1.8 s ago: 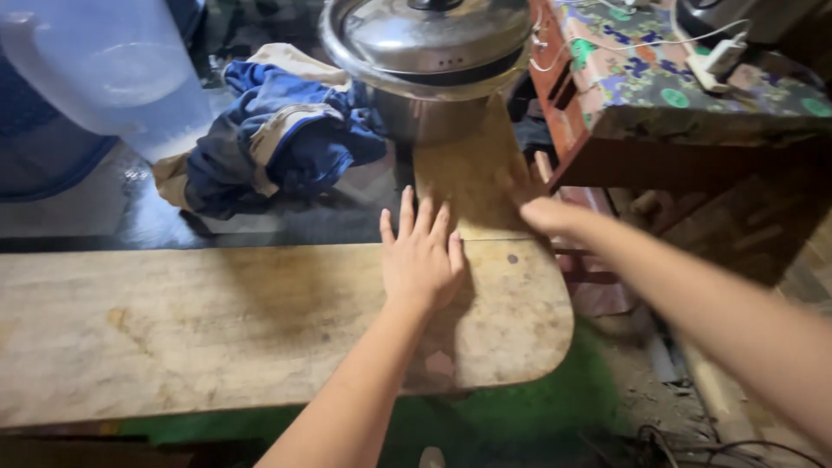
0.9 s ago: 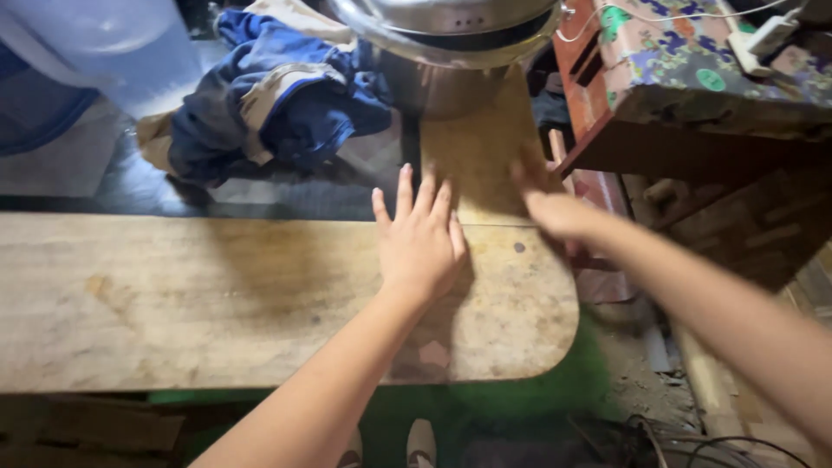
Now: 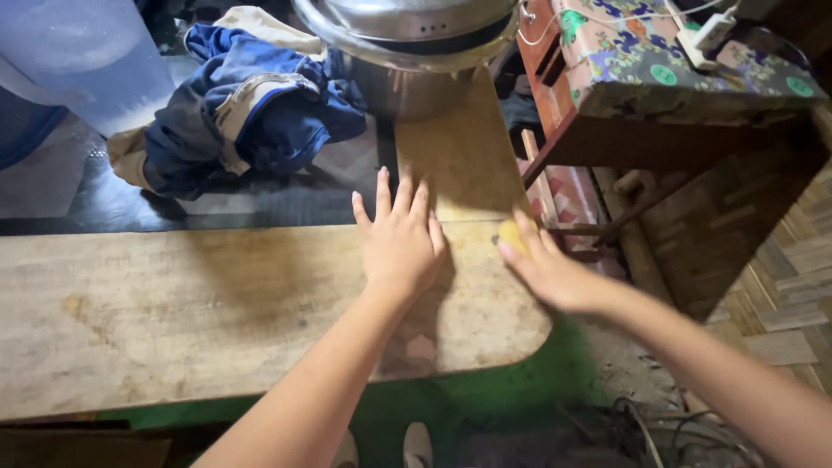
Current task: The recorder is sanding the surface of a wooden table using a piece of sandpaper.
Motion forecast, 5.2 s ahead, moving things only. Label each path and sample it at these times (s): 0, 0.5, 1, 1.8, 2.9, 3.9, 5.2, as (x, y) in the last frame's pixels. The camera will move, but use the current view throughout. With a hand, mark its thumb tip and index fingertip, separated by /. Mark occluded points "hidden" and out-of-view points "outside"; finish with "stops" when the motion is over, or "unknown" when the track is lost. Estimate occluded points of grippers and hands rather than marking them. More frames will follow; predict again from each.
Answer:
yellow sandpaper piece: (515, 237) (503, 121) (528, 257) (503, 152) (463, 212) (531, 279) (489, 279)
left hand: (433, 218)/(423, 178) (437, 216)/(428, 177) (436, 219)/(427, 178) (437, 219)/(427, 180) (426, 206)/(405, 168) (455, 176)/(446, 167) (331, 73)/(326, 72)
right hand: (505, 243)/(523, 215) (483, 125)/(501, 105) (515, 275)/(535, 222) (488, 162)/(491, 135) (460, 239)/(451, 205) (501, 322)/(488, 276) (477, 314)/(460, 266)

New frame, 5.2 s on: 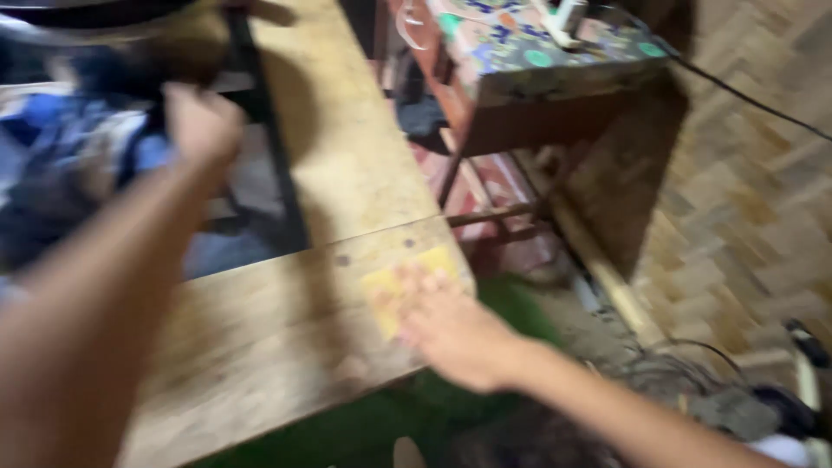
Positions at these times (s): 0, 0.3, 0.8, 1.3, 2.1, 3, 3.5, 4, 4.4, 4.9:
yellow sandpaper piece: (410, 287) (419, 181) (401, 299) (370, 256) (368, 217) (369, 156) (381, 92) outside (437, 142) (344, 26)
steel pot with lid: (98, 26) (98, 26) (98, 26) (98, 26) (107, 20) outside stops
left hand: (232, 104)/(228, 104) (326, 262)/(314, 219) (320, 273)/(296, 225) (316, 262)/(293, 220) (224, 45)/(225, 45) (373, 198)/(335, 168) (342, 235)/(280, 241) (418, 262)/(378, 283) (426, 261)/(390, 284) (428, 262)/(393, 285)
right hand: (401, 325)/(381, 279) (390, 205)/(388, 172) (392, 334)/(368, 288) (351, 288)/(345, 242) (408, 216)/(396, 206) (394, 178)/(362, 164) (392, 120)/(374, 111) (352, 33)/(335, 32) (476, 158)/(447, 162) (356, 61)/(333, 60)

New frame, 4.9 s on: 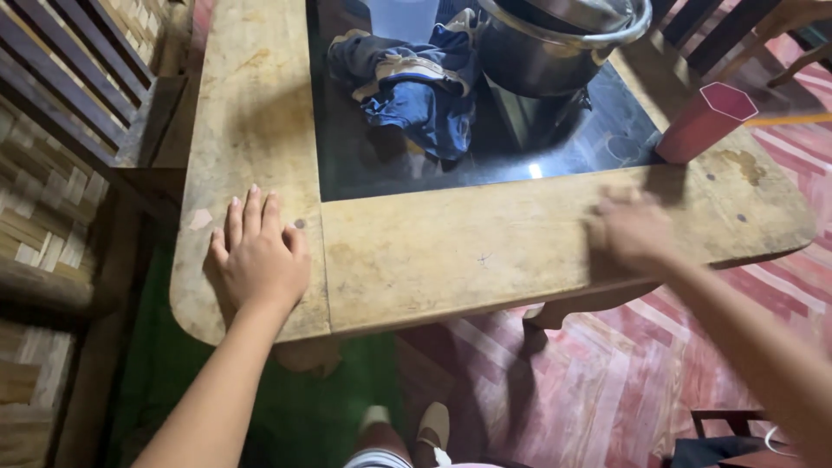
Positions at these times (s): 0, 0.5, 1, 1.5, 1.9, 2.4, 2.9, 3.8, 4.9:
yellow sandpaper piece: (627, 205) (452, 218) (353, 205) (224, 302) (233, 312) (186, 296) (187, 267) (185, 274) (592, 232)
left hand: (290, 229)/(272, 195) (258, 231)/(259, 192) (197, 223)/(171, 207) (201, 218)/(198, 222) (197, 215)/(227, 229) (194, 273)/(202, 256) (152, 267)/(194, 264) (150, 267)/(195, 272) (301, 215)/(277, 172)
right hand: (584, 223)/(585, 205) (441, 249)/(434, 228) (347, 252)/(340, 233) (239, 369)/(189, 336) (243, 384)/(189, 350) (175, 346)/(164, 285) (164, 317)/(160, 263) (166, 319)/(163, 272) (536, 232)/(558, 211)

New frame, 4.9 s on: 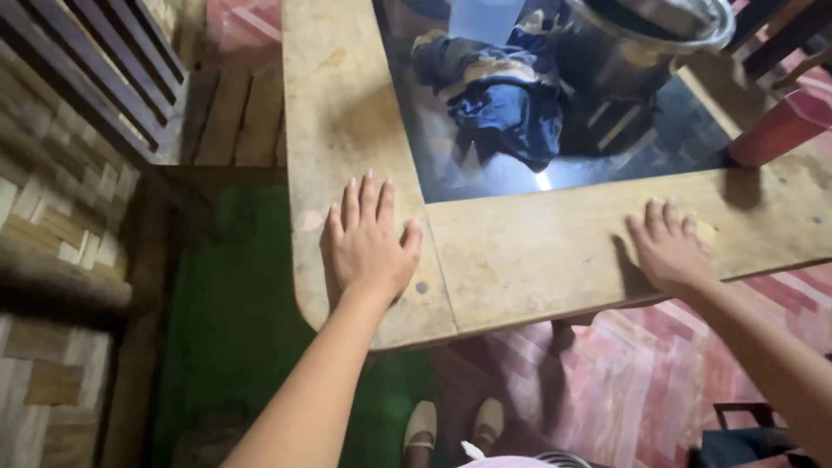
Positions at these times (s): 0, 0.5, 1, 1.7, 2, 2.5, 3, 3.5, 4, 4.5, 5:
yellow sandpaper piece: (676, 231) (610, 237) (581, 250) (776, 233) outside (658, 240) (684, 227) (772, 204) (725, 165) (778, 222) (778, 165)
pink hexagonal plastic cup: (780, 127) (780, 127) (780, 127) (780, 127) (763, 92) (728, 75) stops
left hand: (411, 222)/(384, 180) (391, 224)/(382, 189) (547, 216)/(517, 168) (804, 156)/(776, 130) (792, 142)/(751, 116) (613, 135)/(594, 124) (578, 200)/(558, 162) (584, 201)/(567, 162) (669, 214)/(667, 169) (736, 203)/(729, 165) (756, 187)/(748, 156)
right hand: (617, 232)/(636, 211) (595, 251)/(590, 230) (581, 273)/(574, 239) (741, 250)/(735, 241) (822, 239)/(812, 215) (666, 271)/(653, 247) (675, 258)/(658, 232) (726, 224)/(728, 197) (712, 192)/(702, 165) (764, 235)/(762, 203) (759, 196)/(754, 168)

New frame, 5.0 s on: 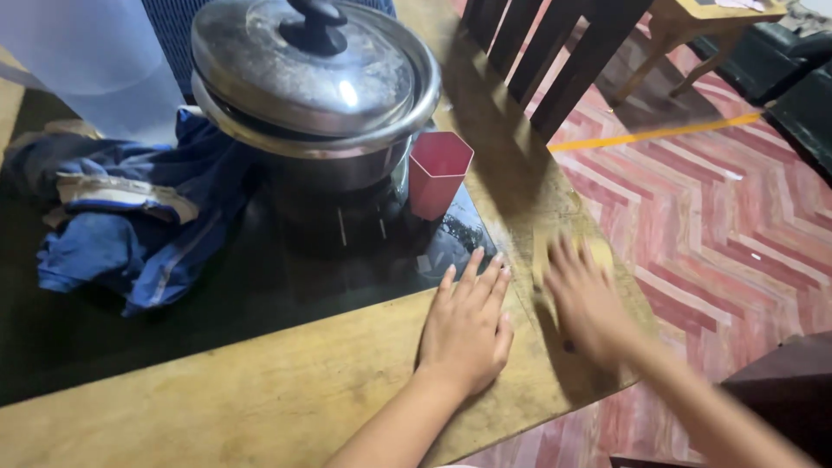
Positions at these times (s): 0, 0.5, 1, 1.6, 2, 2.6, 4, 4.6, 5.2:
yellow sandpaper piece: (572, 263) (543, 178) (550, 195) (571, 302) (572, 289) (606, 265) (504, 338) (454, 368) (359, 389)
blue and beige cloth: (130, 208) (130, 208) (130, 208) (130, 208) (130, 208) (130, 208) (130, 208) (130, 208) (109, 181)
left hand: (506, 320)/(502, 271) (512, 323)/(504, 275) (523, 336)/(507, 298) (498, 361)/(500, 319) (494, 360)/(497, 318) (486, 364)/(494, 320) (248, 457)/(256, 372) (225, 447)/(211, 368) (182, 271)/(172, 230)
right hand: (551, 305)/(549, 264) (528, 203)/(522, 184) (535, 223)/(528, 198) (561, 334)/(555, 292) (544, 328)/(551, 289) (580, 289)/(583, 263) (496, 380)/(506, 326) (412, 436)/(410, 385) (337, 435)/(349, 370)

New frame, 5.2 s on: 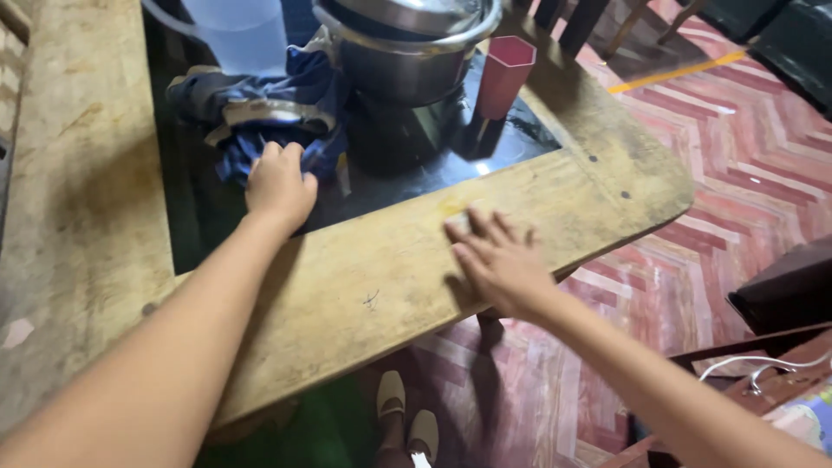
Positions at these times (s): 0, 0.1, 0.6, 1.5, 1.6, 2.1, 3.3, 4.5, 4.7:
yellow sandpaper piece: (465, 226) (445, 229) (459, 250) (561, 201) (557, 201) (554, 181) (363, 275) (666, 196) (622, 160)
blue and beige cloth: (263, 120) (271, 126) (337, 173) (248, 138) stops
left hand: (324, 175)/(310, 149) (351, 161)/(341, 152) (432, 218)/(432, 197) (236, 300)/(205, 260) (233, 303)/(197, 262) (213, 306)/(183, 268) (203, 300)/(161, 272) (576, 210)/(584, 175) (589, 189)/(590, 152)
right hand: (459, 253)/(453, 221) (449, 260)/(439, 229) (455, 282)/(445, 246) (517, 250)/(516, 203) (508, 240)/(504, 197) (521, 230)/(523, 192) (369, 343)/(342, 296) (639, 182)/(650, 200) (611, 148)/(605, 163)

